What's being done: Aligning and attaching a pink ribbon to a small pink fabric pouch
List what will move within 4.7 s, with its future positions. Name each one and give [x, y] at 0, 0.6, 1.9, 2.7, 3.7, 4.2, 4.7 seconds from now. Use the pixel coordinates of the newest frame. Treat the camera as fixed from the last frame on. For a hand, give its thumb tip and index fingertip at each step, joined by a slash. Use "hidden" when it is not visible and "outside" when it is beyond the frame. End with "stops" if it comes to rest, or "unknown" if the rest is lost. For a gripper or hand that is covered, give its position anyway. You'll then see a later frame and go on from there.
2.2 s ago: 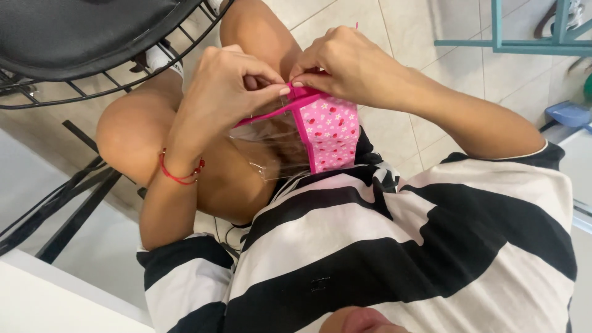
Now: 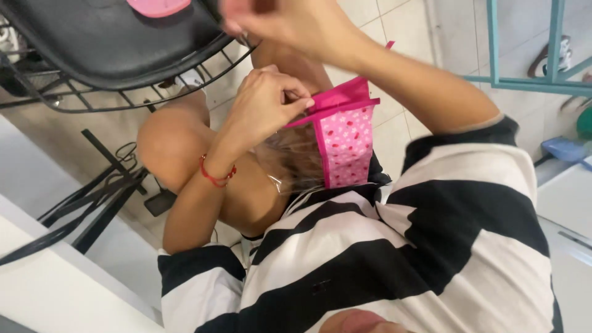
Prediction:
pink patterned pouch with clear panel: [331, 141] [334, 145] [337, 147] [339, 146] [341, 145] [338, 146] [344, 142]
hot pink ribbon: [319, 98] [356, 84] [328, 95] [332, 95] [346, 72] [349, 69] [357, 65]
left hand: [310, 98]/[305, 106] [312, 99]/[305, 110] [309, 100]/[315, 107] [313, 98]/[315, 92] stops

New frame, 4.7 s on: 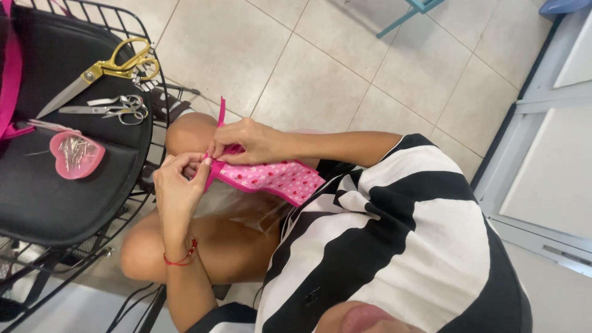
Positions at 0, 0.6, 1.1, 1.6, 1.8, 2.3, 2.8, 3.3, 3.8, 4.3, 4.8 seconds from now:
pink patterned pouch with clear panel: [254, 182] [251, 188] [244, 188] [240, 186] [239, 184] [238, 185] [236, 187] [235, 182] stops
hot pink ribbon: [220, 125] [206, 147] [202, 158] [198, 160] [197, 159] [197, 158] [197, 163] [206, 156] [207, 155] [212, 151] [215, 144]
left hand: [209, 163]/[207, 162] [209, 168]/[205, 166] [203, 171]/[202, 178] [198, 171]/[202, 176] [198, 171]/[199, 180] [198, 172]/[203, 177] [200, 171]/[202, 177] [199, 169]/[201, 171] [199, 169]/[203, 170] [205, 154]/[209, 155] [205, 155]/[210, 156]
right hand: [214, 163]/[212, 160] [211, 165]/[212, 163] [210, 167]/[216, 163] [205, 161]/[208, 159] [203, 160]/[207, 158] [201, 163]/[206, 160] [200, 170]/[202, 164] [202, 153]/[198, 154] [220, 139]/[217, 144] [219, 141]/[215, 144] [220, 136]/[220, 137]

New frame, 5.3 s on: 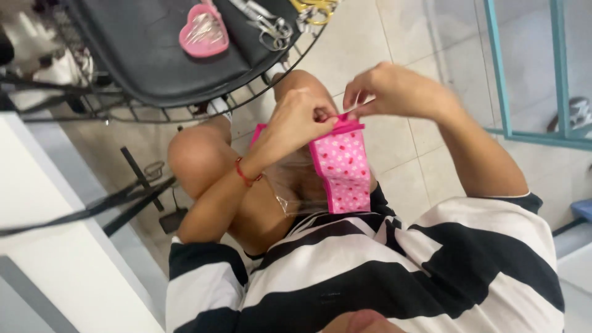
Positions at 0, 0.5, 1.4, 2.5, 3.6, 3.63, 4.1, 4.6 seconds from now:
hot pink ribbon: [342, 119] [345, 123] [343, 120] [339, 122] [337, 120] [338, 119] [331, 124] [346, 103]
left hand: [335, 122]/[335, 120] [331, 125]/[332, 128] [331, 127]/[332, 120] [331, 123]/[332, 124] [332, 115]/[329, 111] [332, 115]/[329, 112] [327, 114]/[328, 109] [327, 112]/[328, 105]
right hand: [351, 113]/[346, 109] [204, 28]/[200, 24] [203, 29]/[201, 24] [343, 117]/[344, 118] stops

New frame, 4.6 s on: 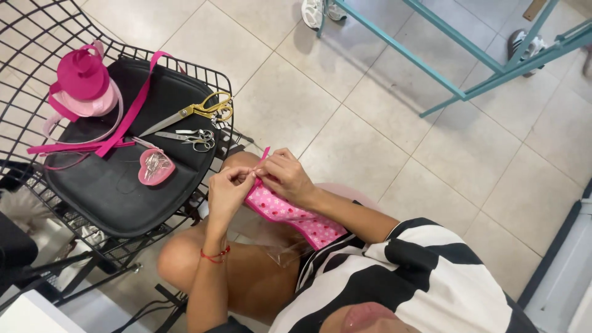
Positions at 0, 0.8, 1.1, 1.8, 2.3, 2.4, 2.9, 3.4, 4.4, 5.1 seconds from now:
pink patterned pouch with clear panel: [285, 218] [286, 219] [288, 218] [286, 218] [286, 216] [285, 216] [283, 218] [283, 217] [283, 207] [269, 210]
right hand: [257, 174]/[261, 175] [261, 177]/[261, 176] [262, 180]/[264, 178] [260, 181]/[260, 178] [259, 180]/[257, 178] [257, 179]/[255, 177] [253, 178]/[251, 176] [252, 178]/[249, 177] [269, 166]/[266, 163] [252, 178]/[251, 175]

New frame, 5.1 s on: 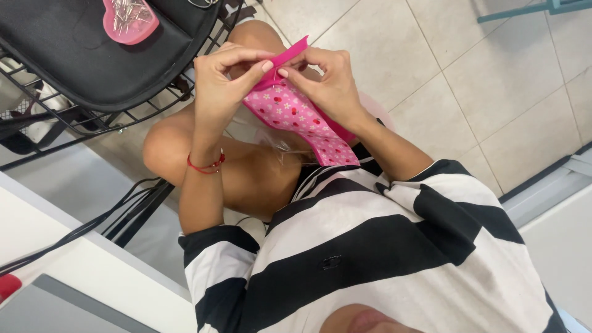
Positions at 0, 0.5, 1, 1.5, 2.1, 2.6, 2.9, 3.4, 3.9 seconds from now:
pink patterned pouch with clear panel: [291, 120] [294, 118] [295, 116] [277, 126] [259, 136] [261, 137] [262, 138] [264, 136] [266, 129]
hot pink ribbon: [284, 56] [286, 51] [286, 43] [271, 56] [279, 98] [282, 93] [282, 93] [285, 90] [280, 72]
left hand: [271, 61]/[275, 55] [271, 58]/[271, 62] [269, 56]/[270, 60] [258, 68]/[260, 70] [262, 99]/[261, 101] [266, 94]/[264, 99] [266, 95]/[263, 100] [267, 93]/[267, 98] [264, 77]/[266, 79]
right hand: [277, 68]/[275, 63] [275, 68]/[275, 68] [277, 51]/[277, 56] [244, 6]/[240, 3] outside outside outside outside outside

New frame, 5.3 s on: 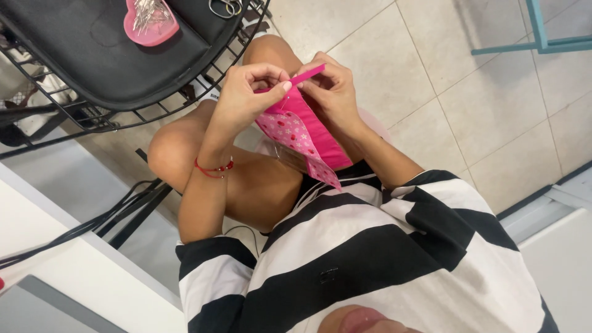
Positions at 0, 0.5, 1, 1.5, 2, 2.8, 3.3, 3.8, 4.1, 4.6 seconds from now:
pink patterned pouch with clear panel: [296, 137] [296, 137] [297, 136] [297, 138] [301, 140] [301, 140] [302, 140] [282, 156] [285, 152] [290, 151]
hot pink ribbon: [303, 76] [304, 78] [305, 75] [305, 73] [307, 76] [295, 79] [304, 70] [298, 89] [298, 97] [295, 93]
left hand: [289, 86]/[290, 87] [290, 86]/[291, 89] [292, 84]/[292, 85] [289, 83]/[289, 83] [296, 81]/[295, 82] [291, 87]/[288, 83] [298, 83]/[293, 80] [292, 95]/[289, 97] [290, 105]/[291, 98] [289, 103]/[288, 100]
right hand: [295, 81]/[295, 78] [294, 82]/[295, 80] [295, 81]/[296, 79] [307, 82]/[300, 65] [302, 74]/[310, 74] [296, 75]/[298, 66] [296, 40]/[297, 37] [168, 33]/[171, 31] [140, 19]/[145, 17] [130, 15]/[135, 14]

